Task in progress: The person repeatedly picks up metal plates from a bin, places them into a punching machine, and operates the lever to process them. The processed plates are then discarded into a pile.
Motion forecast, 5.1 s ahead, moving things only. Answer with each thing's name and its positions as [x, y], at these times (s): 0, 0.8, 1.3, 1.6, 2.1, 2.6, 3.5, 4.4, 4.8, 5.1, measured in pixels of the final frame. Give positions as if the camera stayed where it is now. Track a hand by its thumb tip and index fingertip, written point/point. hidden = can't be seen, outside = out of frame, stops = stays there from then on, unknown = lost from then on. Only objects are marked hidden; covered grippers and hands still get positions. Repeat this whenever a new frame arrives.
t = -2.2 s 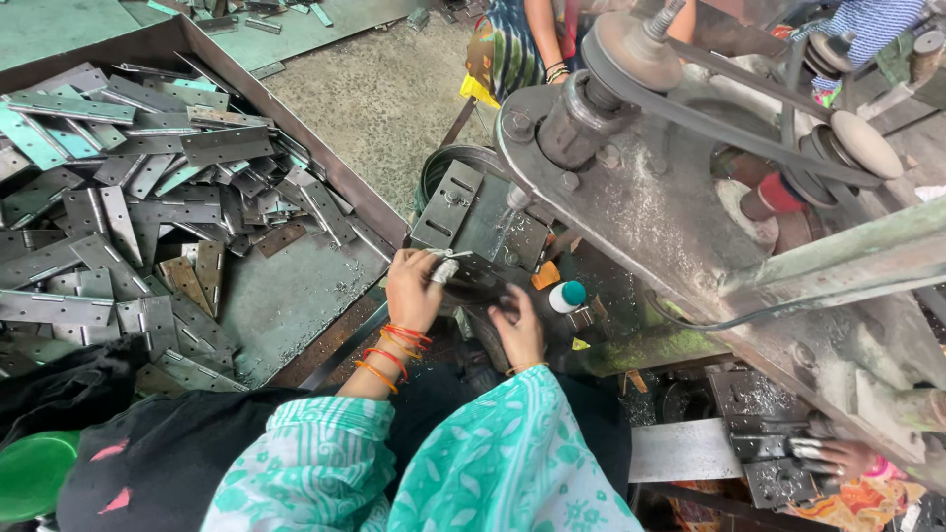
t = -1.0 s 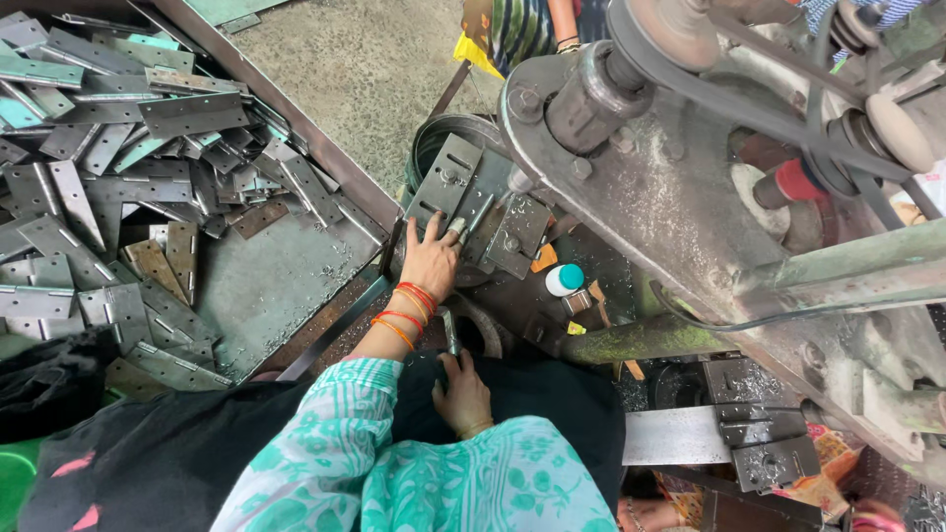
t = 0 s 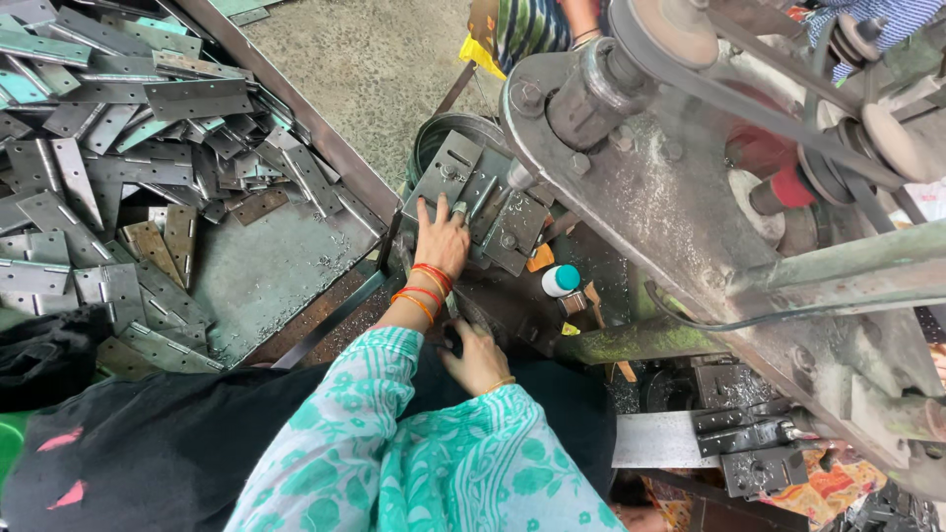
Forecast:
metal machine lever with black grip: [451, 310] [452, 304] [452, 308] [450, 303] [447, 312] [434, 297] [436, 296] [451, 299] stops
steel hinge plate: [477, 197] [491, 177] [492, 174] [490, 161] [491, 175] stops
brownish steel hinge plate: [179, 241] [179, 241] [179, 241] [179, 241] [179, 241] [159, 234] [229, 281] [284, 269] [301, 233] [455, 192]
brownish steel hinge plate: [152, 251] [152, 251] [152, 251] [152, 251] [152, 251] [139, 243] [234, 285] [294, 283] [286, 299] [286, 299]
steel hinge plate: hidden hidden hidden hidden hidden hidden [228, 276] [257, 287] [270, 291] [270, 291]
left hand: [464, 235]/[459, 229] [475, 219]/[476, 208] [470, 225]/[469, 218] [477, 203]/[473, 192] [456, 203]/[462, 182] [212, 248]/[192, 228] [312, 262]/[316, 243] [288, 283]/[261, 237] [296, 248]/[290, 221] [437, 227]/[428, 201]
right hand: [439, 354]/[447, 325] [447, 345]/[451, 323] [440, 356]/[445, 330] [439, 353]/[444, 328] [439, 358]/[448, 329] [446, 338]/[451, 316] [449, 335]/[454, 316] [448, 342]/[454, 321] [443, 347]/[450, 324] [442, 349]/[450, 324]

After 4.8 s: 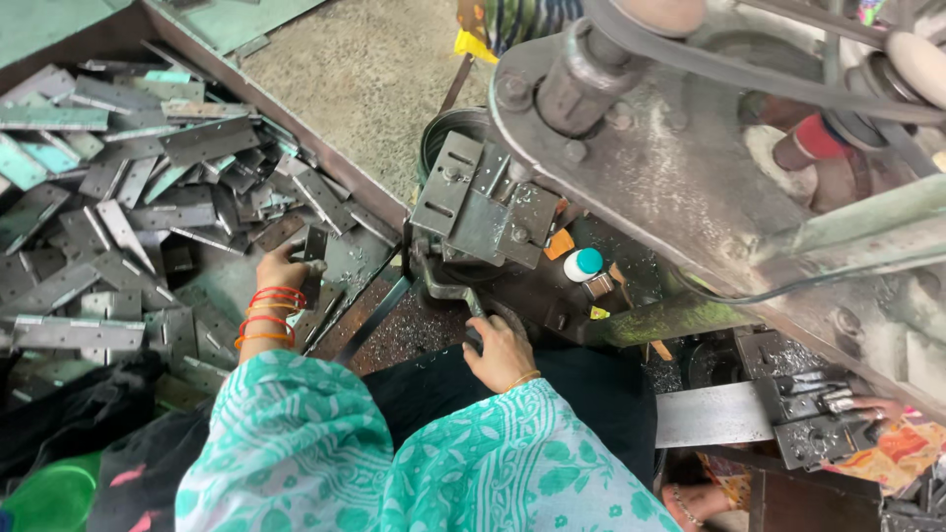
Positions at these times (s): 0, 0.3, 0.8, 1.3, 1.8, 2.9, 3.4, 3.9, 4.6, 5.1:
metal machine lever with black grip: [470, 300] [468, 298] [472, 302] [469, 324] [466, 319] [469, 306] [466, 327] [464, 311] stops
brownish steel hinge plate: [313, 251] [445, 194] [487, 198] [489, 192] [482, 183] [488, 176] [494, 166] [476, 226] [473, 266] [467, 235]
left hand: [316, 265]/[307, 239] [445, 228]/[433, 203] [459, 254]/[478, 234] [463, 254]/[474, 230] [475, 229]/[472, 227] [482, 218]/[485, 200] [483, 205]/[483, 190] [456, 266]/[451, 259] [438, 259]/[432, 248] [435, 234]/[436, 198]
right hand: [463, 347]/[468, 323] [462, 349]/[468, 323] [461, 353]/[469, 324] [457, 383]/[460, 352] [455, 375]/[460, 345] [467, 354]/[472, 326] [453, 380]/[462, 350] [460, 353]/[464, 328] [498, 294]/[508, 273] [497, 267]/[503, 259]

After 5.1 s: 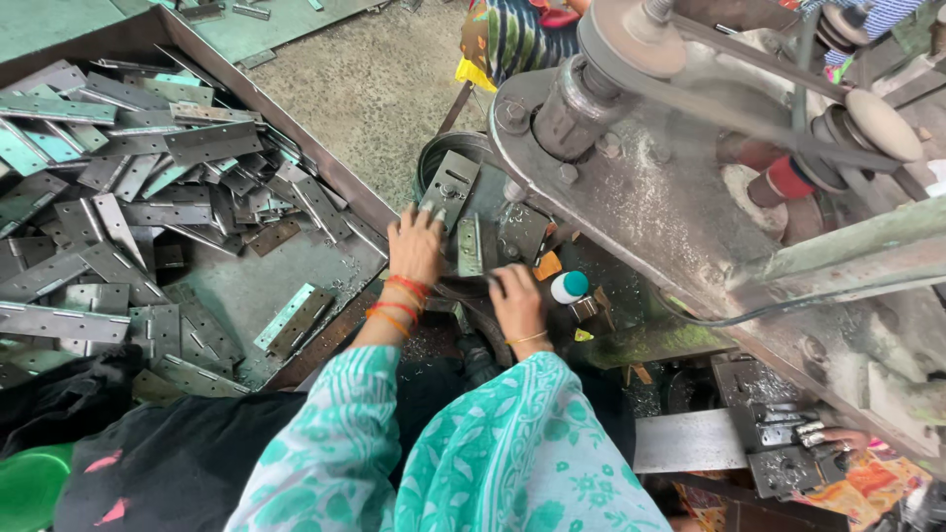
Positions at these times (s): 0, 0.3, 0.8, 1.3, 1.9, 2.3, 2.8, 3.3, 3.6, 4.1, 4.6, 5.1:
brownish steel hinge plate: [469, 245] [471, 230] [483, 223] [484, 209] [491, 194] [494, 189] [500, 178] [489, 184] [489, 184] [489, 184] [489, 184] hidden
brownish steel hinge plate: [301, 324] [301, 324] [301, 324] [301, 324] [301, 324] [301, 324] [301, 324] [315, 305] [315, 302] [289, 260] [467, 232] [481, 212]
left hand: [436, 245]/[439, 211] [463, 275]/[462, 247] [459, 265]/[467, 247] [472, 249]/[473, 235] [480, 234]/[481, 224] [477, 245]/[477, 235] [481, 228]/[479, 221] [309, 303]/[302, 282] [311, 302]/[309, 289] [302, 270]/[278, 250] [467, 300]/[477, 260] [468, 282]/[487, 246]
right hand: [494, 280]/[500, 272] [476, 293]/[479, 270] [449, 382]/[455, 355] [450, 383]/[457, 351] [454, 379]/[459, 350] [457, 373]/[464, 343] [447, 390]/[453, 362] [455, 352]/[460, 326] [454, 350]/[459, 328] [452, 356]/[457, 332] [454, 357]/[459, 333] [454, 363]/[461, 339]

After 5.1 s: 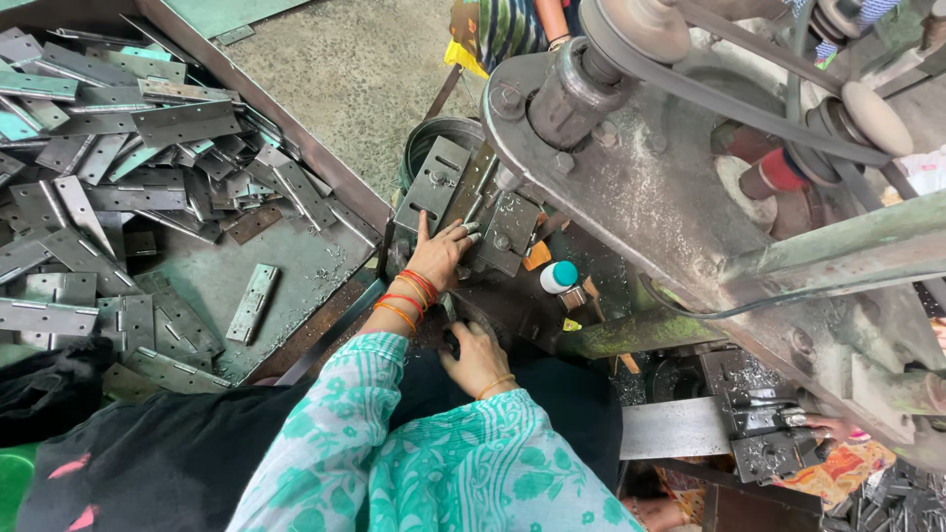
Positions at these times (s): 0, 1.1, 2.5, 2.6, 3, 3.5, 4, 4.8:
metal machine lever with black grip: [448, 307] [446, 328] [449, 323] [449, 317] [444, 325] [448, 305] [450, 323] [438, 312]
brownish steel hinge plate: [470, 199] [475, 186] [472, 197] [469, 196] [472, 180] [474, 172] [482, 164] [449, 245]
left hand: [456, 271]/[475, 234] [449, 252]/[455, 230] [455, 240]/[458, 220] [458, 239]/[458, 225] [463, 230]/[464, 218] [465, 217]/[464, 207] [471, 204]/[470, 191] [431, 273]/[433, 258]
right hand: [442, 354]/[449, 330] [432, 378]/[438, 351] [436, 374]/[441, 349] [440, 364]/[446, 336] [434, 371]/[440, 345] [448, 341]/[451, 322] [437, 372]/[447, 344] [431, 351]/[441, 327]

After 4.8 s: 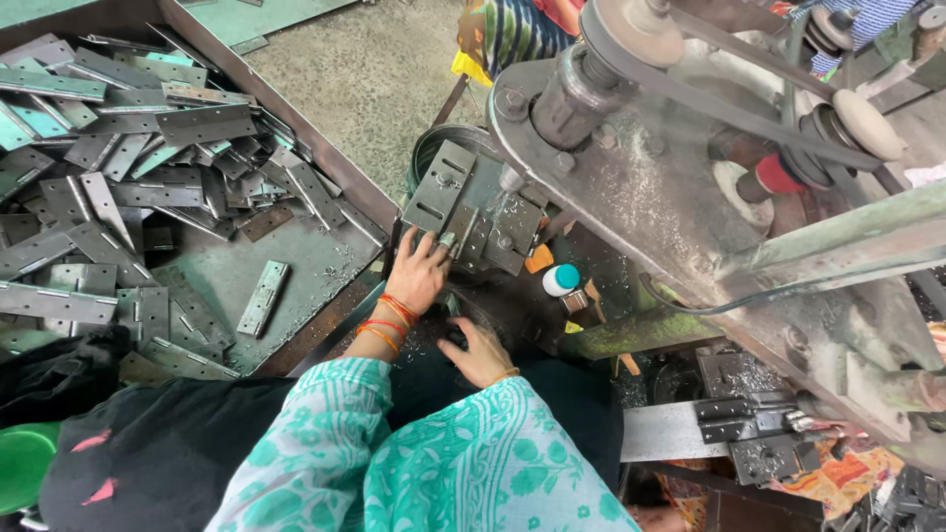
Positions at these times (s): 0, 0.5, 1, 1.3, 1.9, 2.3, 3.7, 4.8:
brownish steel hinge plate: [464, 236] [489, 251] [467, 232] [474, 215] [479, 210] [481, 204] [494, 175] [491, 170]
left hand: [444, 267]/[447, 253] [451, 239]/[458, 227] [451, 270]/[455, 245] [460, 256]/[458, 245] [463, 249]/[464, 235] [465, 248]/[466, 233] [485, 218]/[483, 212] [458, 224]/[463, 196]
right hand: [442, 343]/[453, 321] [524, 263]/[528, 256] [468, 277]/[471, 257] [457, 330]/[467, 306] [449, 354]/[456, 328] [446, 365]/[450, 340] [449, 365]/[454, 340] [451, 361]/[456, 332]

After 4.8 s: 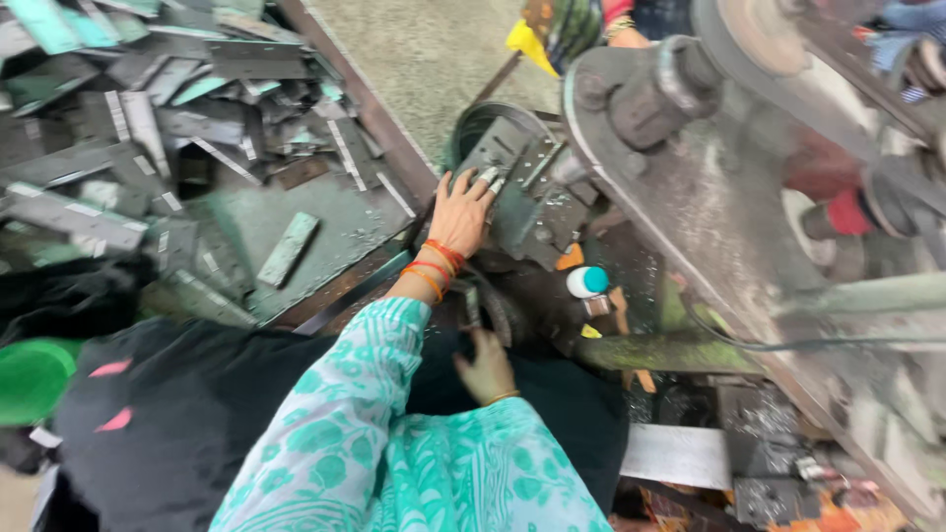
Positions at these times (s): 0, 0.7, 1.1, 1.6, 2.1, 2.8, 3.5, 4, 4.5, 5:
metal machine lever with black grip: [471, 306] [468, 286] [473, 290] [479, 295] [471, 307] [470, 306] [475, 301] [476, 294] [465, 312] [469, 312]
steel hinge plate: [288, 248] [286, 242] [348, 172] [516, 201] [525, 176] [530, 177] [524, 177] [527, 173] [528, 171] [531, 164]
left hand: [485, 214]/[494, 185] [294, 244]/[289, 223] [361, 200]/[340, 176] [481, 269]/[497, 237] [485, 242]/[509, 221] [487, 243]/[512, 222] [480, 238]/[495, 218] [486, 234]/[497, 218] [483, 235]/[495, 218] [499, 217]/[495, 215]
right hand: [455, 355]/[465, 325] [462, 331]/[468, 311] [458, 336]/[467, 314] [460, 340]/[470, 319] [451, 354]/[460, 328] [451, 356]/[460, 331] [456, 349]/[468, 323] [464, 340]/[477, 317] [446, 363]/[456, 338] [449, 358]/[457, 333]

